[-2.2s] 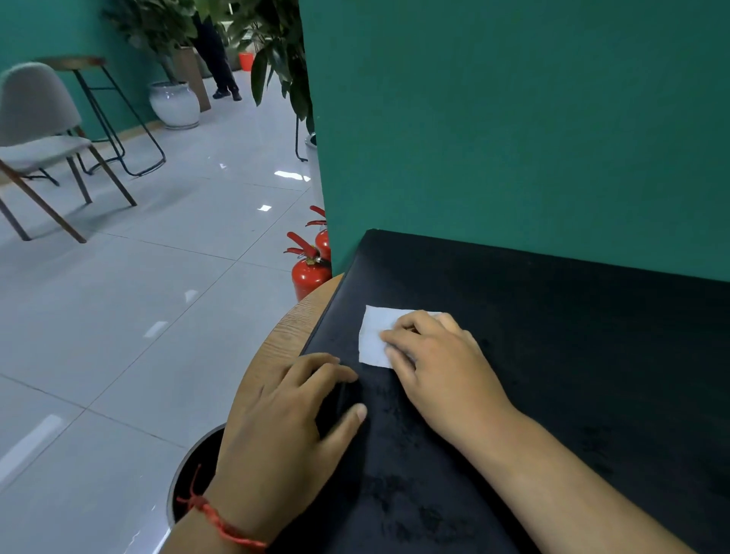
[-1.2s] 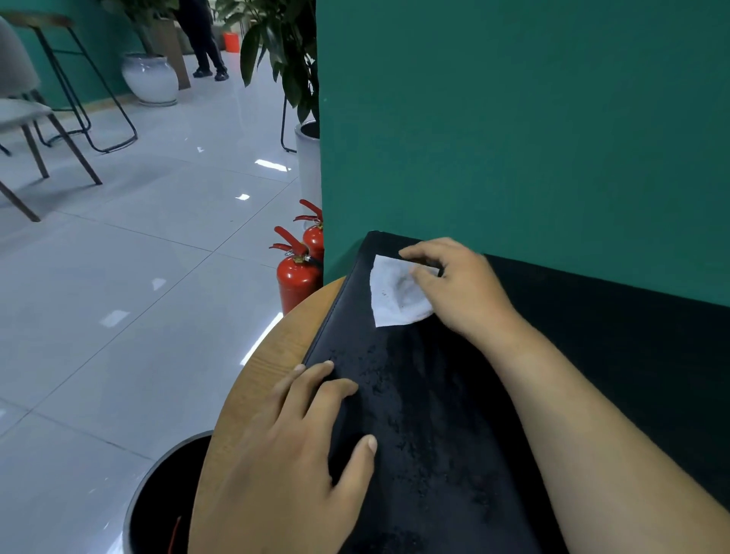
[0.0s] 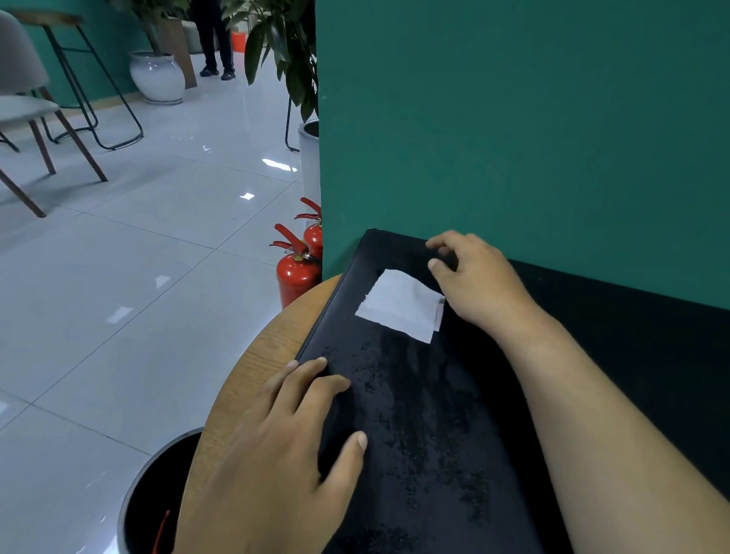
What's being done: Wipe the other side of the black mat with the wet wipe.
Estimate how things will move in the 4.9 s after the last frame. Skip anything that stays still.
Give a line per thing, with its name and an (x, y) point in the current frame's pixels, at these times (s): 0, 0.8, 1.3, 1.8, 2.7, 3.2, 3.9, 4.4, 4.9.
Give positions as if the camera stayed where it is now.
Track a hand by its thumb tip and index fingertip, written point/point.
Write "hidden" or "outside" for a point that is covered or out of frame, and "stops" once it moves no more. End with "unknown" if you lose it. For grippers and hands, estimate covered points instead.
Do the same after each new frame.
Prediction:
white wet wipe: (401, 305) (400, 302) (424, 299) (398, 293) (400, 269) (424, 284) (393, 308) (422, 357) (412, 354)
left hand: (361, 443)/(356, 374) (363, 442)/(357, 382) (365, 442)/(358, 382) (362, 443)/(355, 387) (361, 442)/(359, 383) (361, 439)/(357, 390) (356, 400)/(342, 345) (355, 412)/(356, 371) (360, 423)/(362, 393)
right hand: (435, 261)/(426, 252) (430, 284)/(412, 269) (460, 271)/(435, 263) (410, 297)/(402, 289) (405, 245)/(389, 244) (444, 280)/(427, 268) (409, 257)/(410, 265) (473, 322)/(444, 327) (440, 344)/(439, 352)

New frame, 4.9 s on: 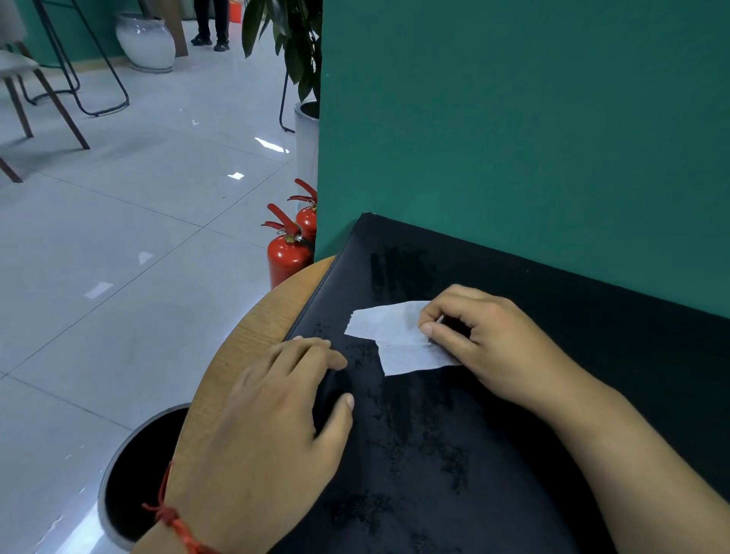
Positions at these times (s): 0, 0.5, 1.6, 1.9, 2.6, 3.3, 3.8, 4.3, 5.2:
white wet wipe: (401, 336) (397, 327) (402, 310) (409, 280) (376, 233) (374, 255) (364, 266) (360, 260) (370, 282)
left hand: (351, 397)/(353, 370) (354, 404)/(354, 372) (349, 399)/(352, 366) (349, 404)/(352, 373) (350, 403)/(350, 376) (290, 371)/(297, 336) (262, 370)/(279, 350) (267, 368)/(288, 341) (266, 366)/(284, 337)
right hand: (429, 327)/(428, 335) (425, 325)/(428, 335) (418, 290)/(404, 274) (382, 283)/(391, 251) (335, 235)/(360, 213) (322, 282)/(351, 244) (336, 239)/(349, 227) (344, 249)/(355, 218) (382, 259)/(369, 235)

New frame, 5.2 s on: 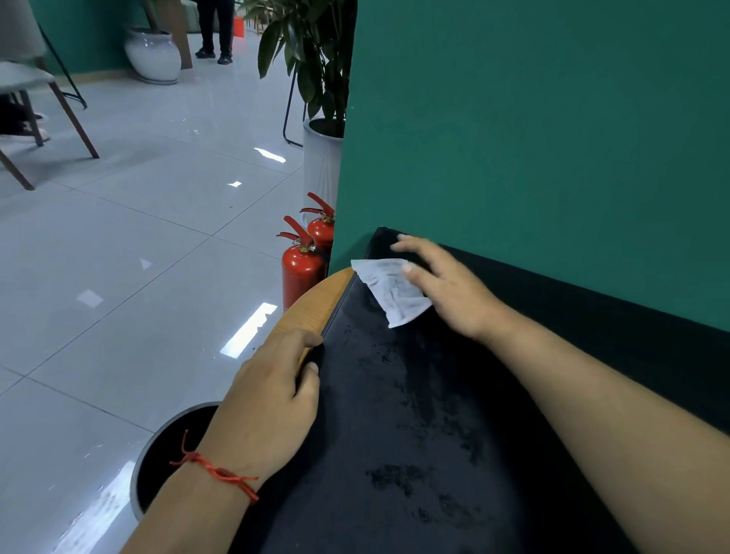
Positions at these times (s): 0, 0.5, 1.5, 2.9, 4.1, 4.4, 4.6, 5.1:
white wet wipe: (394, 289) (392, 290) (441, 307) (395, 320) (390, 338) (389, 344) (390, 355) (379, 386)
left hand: (311, 360)/(326, 335) (311, 358)/(325, 334) (310, 359)/(327, 332) (308, 362)/(318, 332) (423, 326)/(380, 293) (427, 332)/(369, 296) (429, 345)/(371, 305) (425, 378)/(363, 330)
right hand: (405, 269)/(392, 248) (432, 296)/(438, 294) (379, 313)/(398, 282) (323, 348)/(341, 297) (492, 369)/(486, 329) (497, 358)/(498, 327) (492, 357)/(491, 328) (482, 360)/(476, 333)

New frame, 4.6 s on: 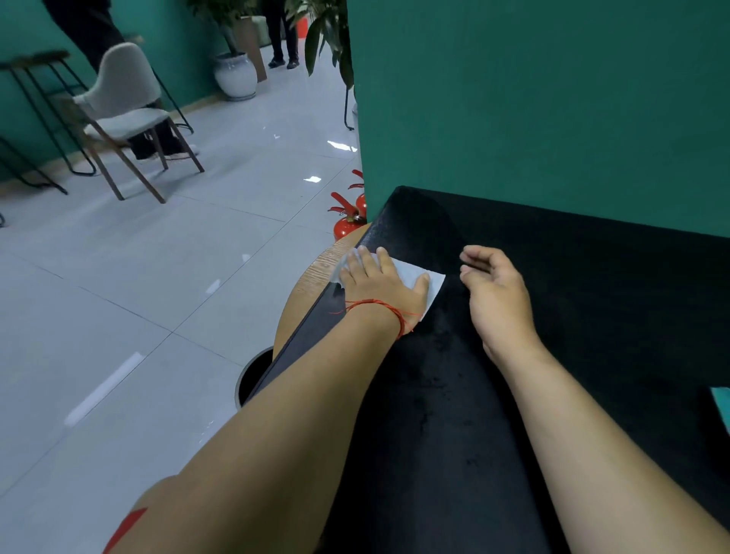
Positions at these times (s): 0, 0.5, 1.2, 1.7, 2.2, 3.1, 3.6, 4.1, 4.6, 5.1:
white wet wipe: (392, 283) (379, 304) (347, 356) (318, 408) (297, 464) (333, 497) (359, 494) (388, 434) (403, 377) (420, 337)
left hand: (421, 272)/(377, 246) (412, 294)/(368, 264) (387, 351)/(337, 308) (364, 405)/(312, 348) (344, 458)/(283, 393) (401, 500)/(320, 421) (432, 510)/(351, 444) (458, 451)/(374, 377) (465, 390)/(393, 329) (478, 348)/(409, 299)
right hand: (469, 275)/(465, 250) (458, 278)/(452, 255) (452, 279)/(447, 257) (421, 301)/(414, 280) (421, 301)/(415, 279) (423, 296)/(418, 273) (437, 277)/(434, 255) (459, 263)/(459, 247) (476, 265)/(472, 252) (539, 318)/(518, 314)

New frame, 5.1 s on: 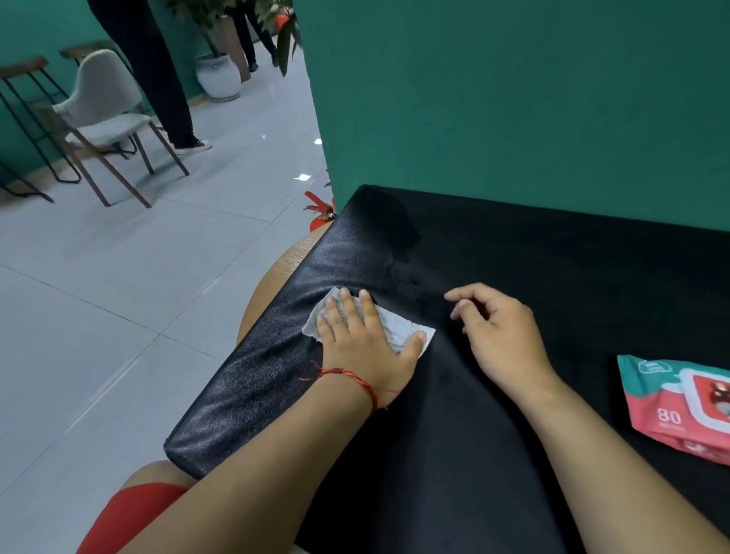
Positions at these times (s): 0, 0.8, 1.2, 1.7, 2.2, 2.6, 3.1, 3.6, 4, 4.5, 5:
white wet wipe: (367, 323) (392, 270) (401, 252) (408, 227) (410, 208) (411, 209) (407, 203) (404, 197) (440, 203) (461, 210) (460, 228)
left hand: (417, 331)/(358, 289) (436, 276)/(386, 241) (442, 256)/(394, 226) (447, 229)/(400, 205) (448, 206)/(401, 188) (426, 207)/(396, 194) (444, 198)/(385, 189) (447, 198)/(381, 191) (489, 208)/(417, 196) (505, 218)/(440, 194) (506, 238)/(442, 209)
right hand: (468, 301)/(447, 298) (460, 294)/(448, 297) (468, 286)/(454, 298) (464, 267)/(452, 282) (460, 267)/(451, 279) (459, 266)/(449, 278) (459, 266)/(448, 279) (457, 265)/(446, 278) (459, 266)/(449, 276) (480, 279)/(463, 285) (502, 266)/(490, 279)

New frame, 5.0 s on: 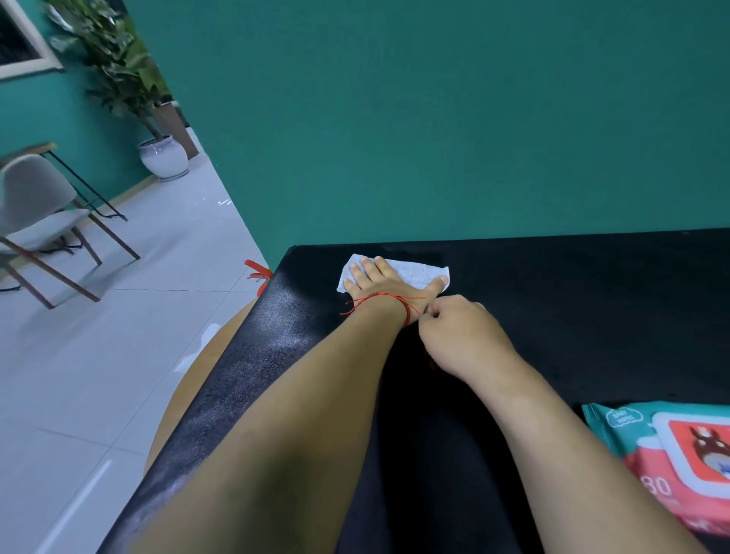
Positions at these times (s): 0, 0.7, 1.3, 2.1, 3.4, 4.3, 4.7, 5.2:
white wet wipe: (395, 276) (381, 309) (374, 354) (363, 430) (301, 445) outside outside outside
black mat: (479, 368) (479, 368) (479, 368) (479, 368) (472, 412) (473, 430) stops
left hand: (442, 280)/(373, 259) (412, 329)/(365, 287) (441, 363)/(355, 324) (436, 457)/(340, 389) (359, 469)/(287, 402) outside outside outside
right hand: (438, 319)/(428, 336) (446, 301)/(436, 319) (432, 308)/(421, 325) (450, 386)/(454, 355) (433, 404)/(455, 354) stops

